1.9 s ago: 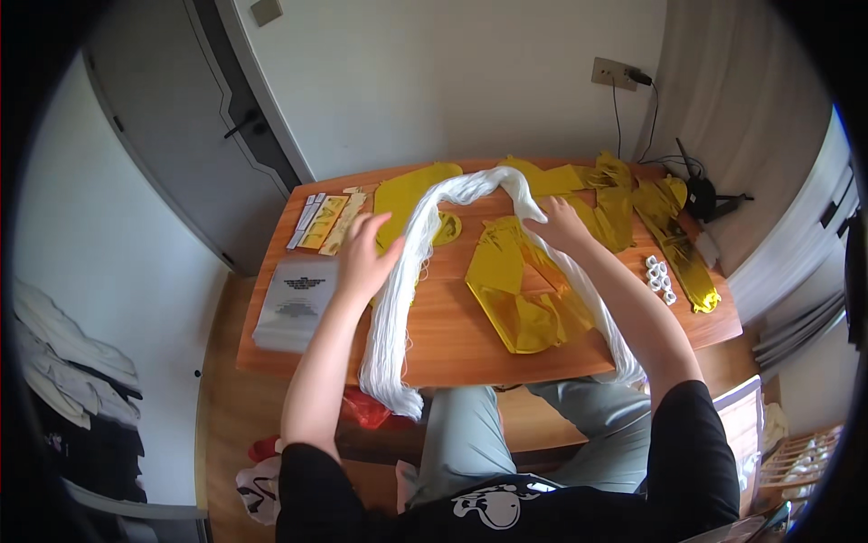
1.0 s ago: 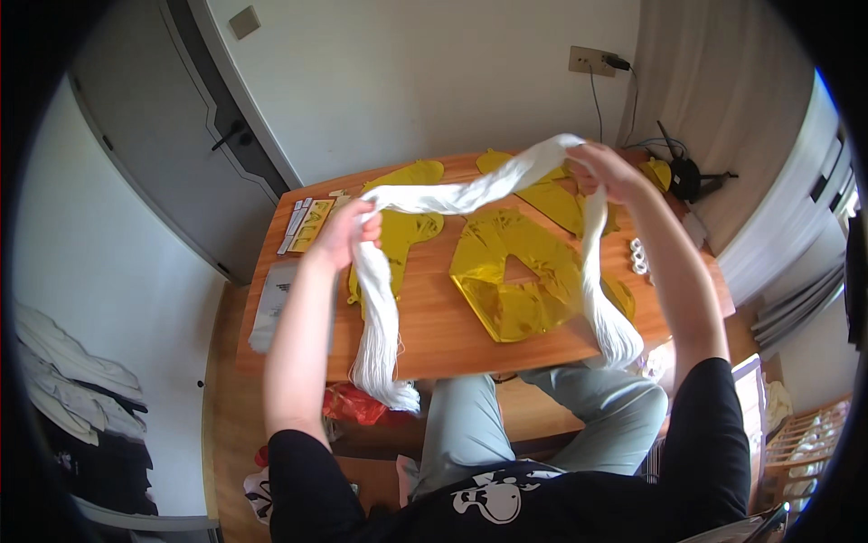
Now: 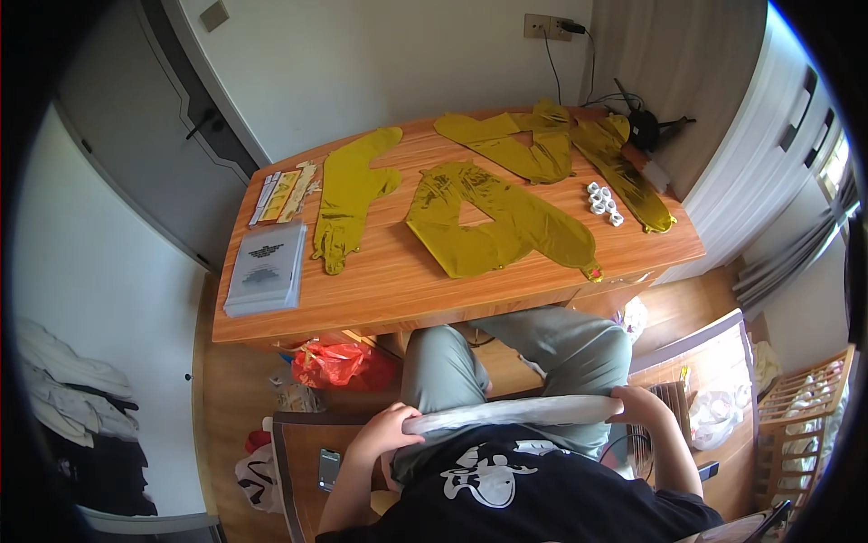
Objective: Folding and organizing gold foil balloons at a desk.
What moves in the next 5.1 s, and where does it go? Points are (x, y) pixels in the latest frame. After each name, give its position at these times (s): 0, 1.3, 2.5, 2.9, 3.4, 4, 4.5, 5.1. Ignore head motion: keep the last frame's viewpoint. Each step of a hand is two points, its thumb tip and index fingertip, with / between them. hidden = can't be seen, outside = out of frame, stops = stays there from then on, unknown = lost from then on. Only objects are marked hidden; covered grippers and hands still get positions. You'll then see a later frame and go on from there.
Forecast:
white string bundle: (515, 411) (494, 413) stops
gold foil letter A balloon: (488, 217) (469, 218) (492, 212) (481, 215) (476, 221) (467, 218) (459, 217) (459, 217)
left hand: (420, 431)/(419, 412) (491, 279)/(474, 238) (481, 267)/(472, 236) (437, 256)/(426, 254) (413, 297)/(392, 267) (392, 279)/(377, 266) (349, 271)/(318, 259) (350, 265)/(329, 256)
right hand: (609, 420)/(613, 403) (449, 158)/(448, 153) (520, 301)/(514, 296) (512, 243)/(517, 220) (510, 243)/(515, 219) (502, 236)/(507, 211) (359, 268)/(359, 258) (348, 256)/(350, 249)

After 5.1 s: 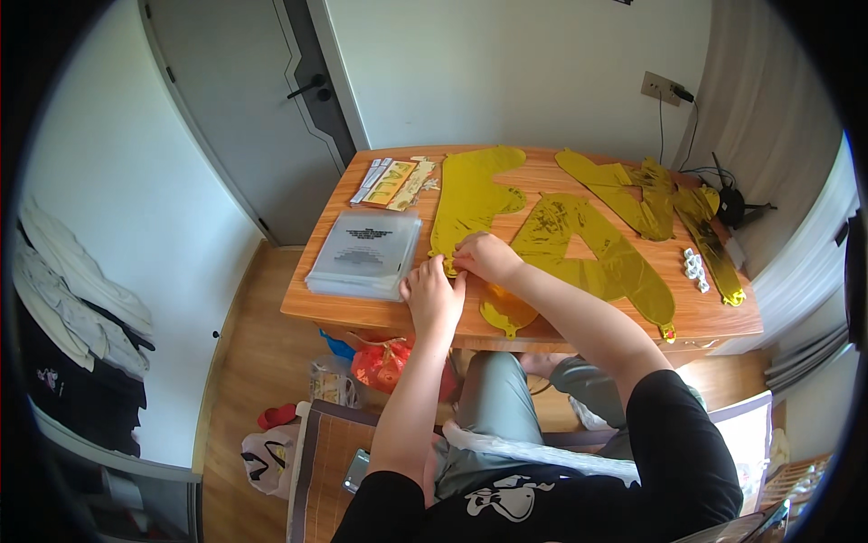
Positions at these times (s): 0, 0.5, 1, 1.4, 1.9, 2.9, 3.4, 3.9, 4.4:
gold foil letter F balloon: (468, 201) (465, 188) (485, 177) (550, 137) (608, 138) (569, 261) (572, 259) (585, 245) (585, 245)
left hand: (461, 274)/(441, 259) (461, 280)/(445, 267) (463, 278)/(448, 264) (461, 280)/(446, 267) (461, 278)/(441, 262) (480, 301)/(466, 268) (478, 300)/(466, 270) (469, 289)/(461, 263) (656, 276)/(662, 267)
right hand: (457, 263)/(458, 257) (456, 214)/(465, 219) (504, 162)/(515, 164) (605, 124)/(609, 135) (638, 163)/(627, 155) (577, 312)/(583, 288) (588, 317)/(592, 289) (637, 301)/(643, 282) (718, 298)/(720, 291)

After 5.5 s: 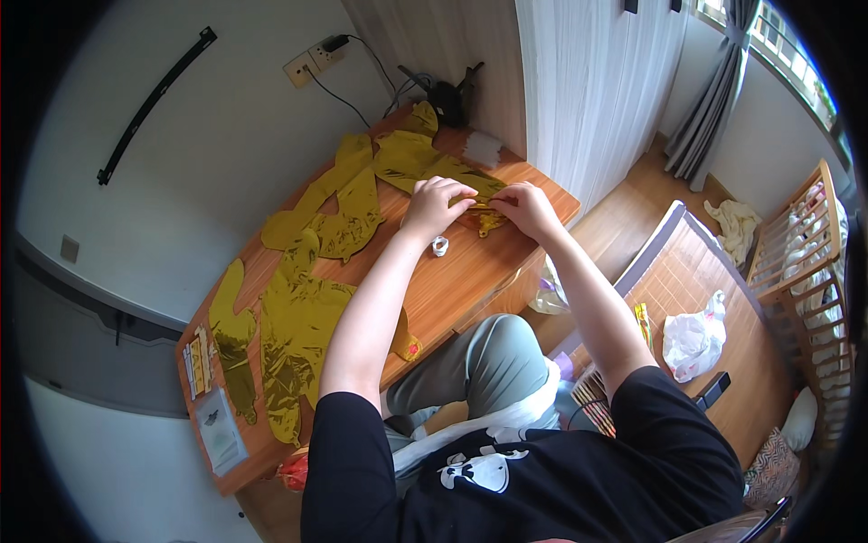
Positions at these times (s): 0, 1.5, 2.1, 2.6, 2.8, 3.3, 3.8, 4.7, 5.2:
long gold foil letter balloon: (434, 166) (429, 164) (427, 162) (423, 172) (423, 171) (432, 148) (417, 105) (435, 39) (674, 182)
left hand: (472, 200)/(471, 196) (476, 199)/(474, 195) (473, 212)/(462, 188) (472, 205)/(463, 206) (471, 216)/(460, 207) (472, 219)/(460, 200) (453, 181)/(433, 161) (433, 178)/(411, 175) (515, 247)/(514, 243)
right hand: (495, 204)/(497, 198) (493, 210)/(498, 203) (493, 197)/(497, 196) (491, 202)/(494, 182) (498, 208)/(494, 195) (462, 102)/(462, 102) (434, 63)/(430, 58) outside (787, 69)/(769, 34)

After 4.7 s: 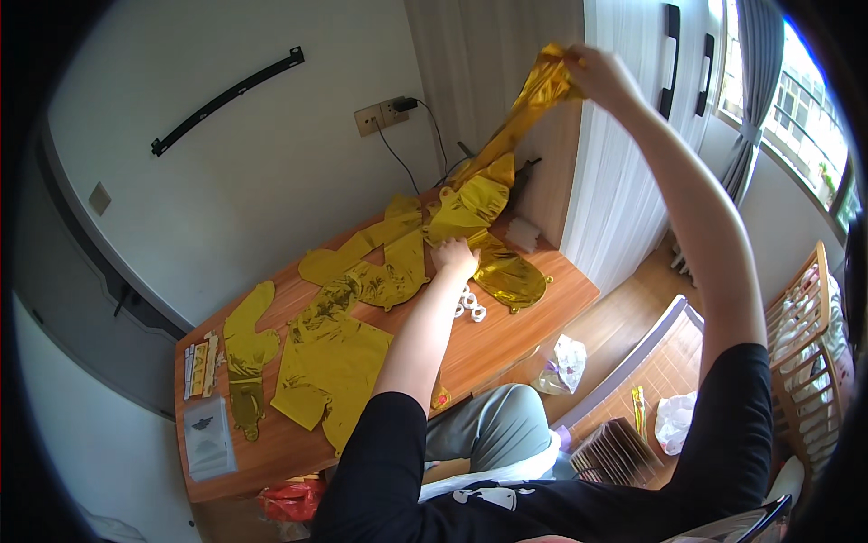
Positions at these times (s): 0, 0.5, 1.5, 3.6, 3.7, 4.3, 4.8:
long gold foil letter balloon: (513, 129) (687, 275) (504, 494) (461, 514) (452, 532) outside outside
left hand: (478, 251)/(458, 244) (550, 322)/(546, 319) (506, 464)/(529, 465) (452, 534)/(466, 512) outside/(455, 518) outside/(442, 536) outside/(431, 537)
right hand: (564, 61)/(565, 55) (774, 190)/(766, 166) (504, 530)/(475, 519) (342, 476)/(326, 463) (321, 512)/(310, 502) (302, 482)/(299, 479) (321, 513)/(325, 499)

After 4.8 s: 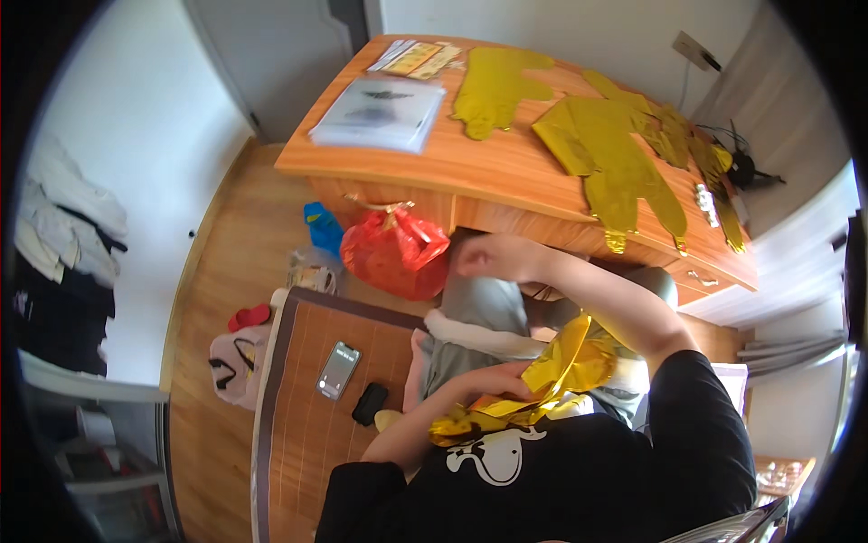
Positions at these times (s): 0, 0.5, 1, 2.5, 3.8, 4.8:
long gold foil letter balloon: (542, 383) (587, 332) (643, 163) (603, 164) (602, 158) (597, 163)
left hand: (533, 393)/(561, 374) (544, 347)/(584, 324) (617, 169)/(606, 129) (565, 132)/(562, 126) (588, 152)/(576, 114) (580, 149)/(568, 117)
right hand: (462, 272)/(467, 262) (673, 326)/(626, 314) (709, 149)/(720, 128) (633, 183)/(641, 167) (622, 167)/(623, 145) unknown

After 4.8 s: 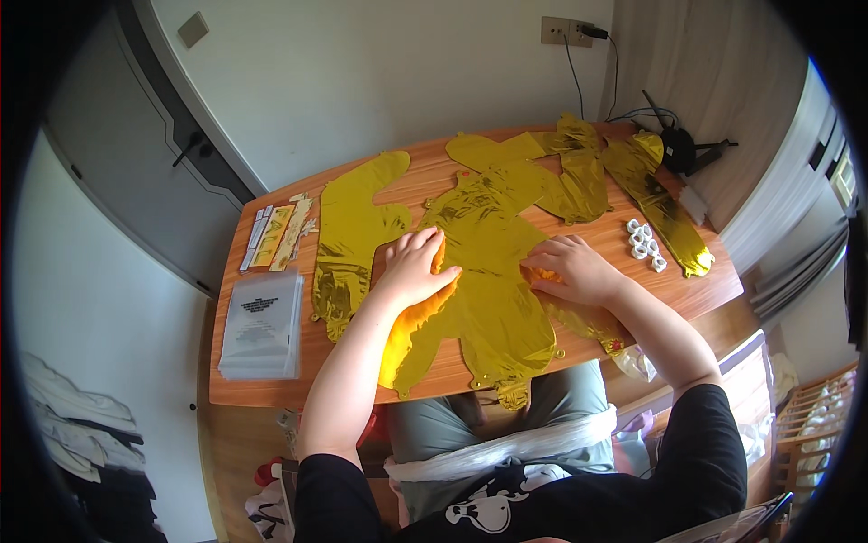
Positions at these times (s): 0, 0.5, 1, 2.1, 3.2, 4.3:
left hand: (458, 272)/(436, 231) (458, 268)/(437, 229) (451, 279)/(422, 235) (459, 291)/(441, 235) (455, 278)/(438, 230) (459, 265)/(439, 223)

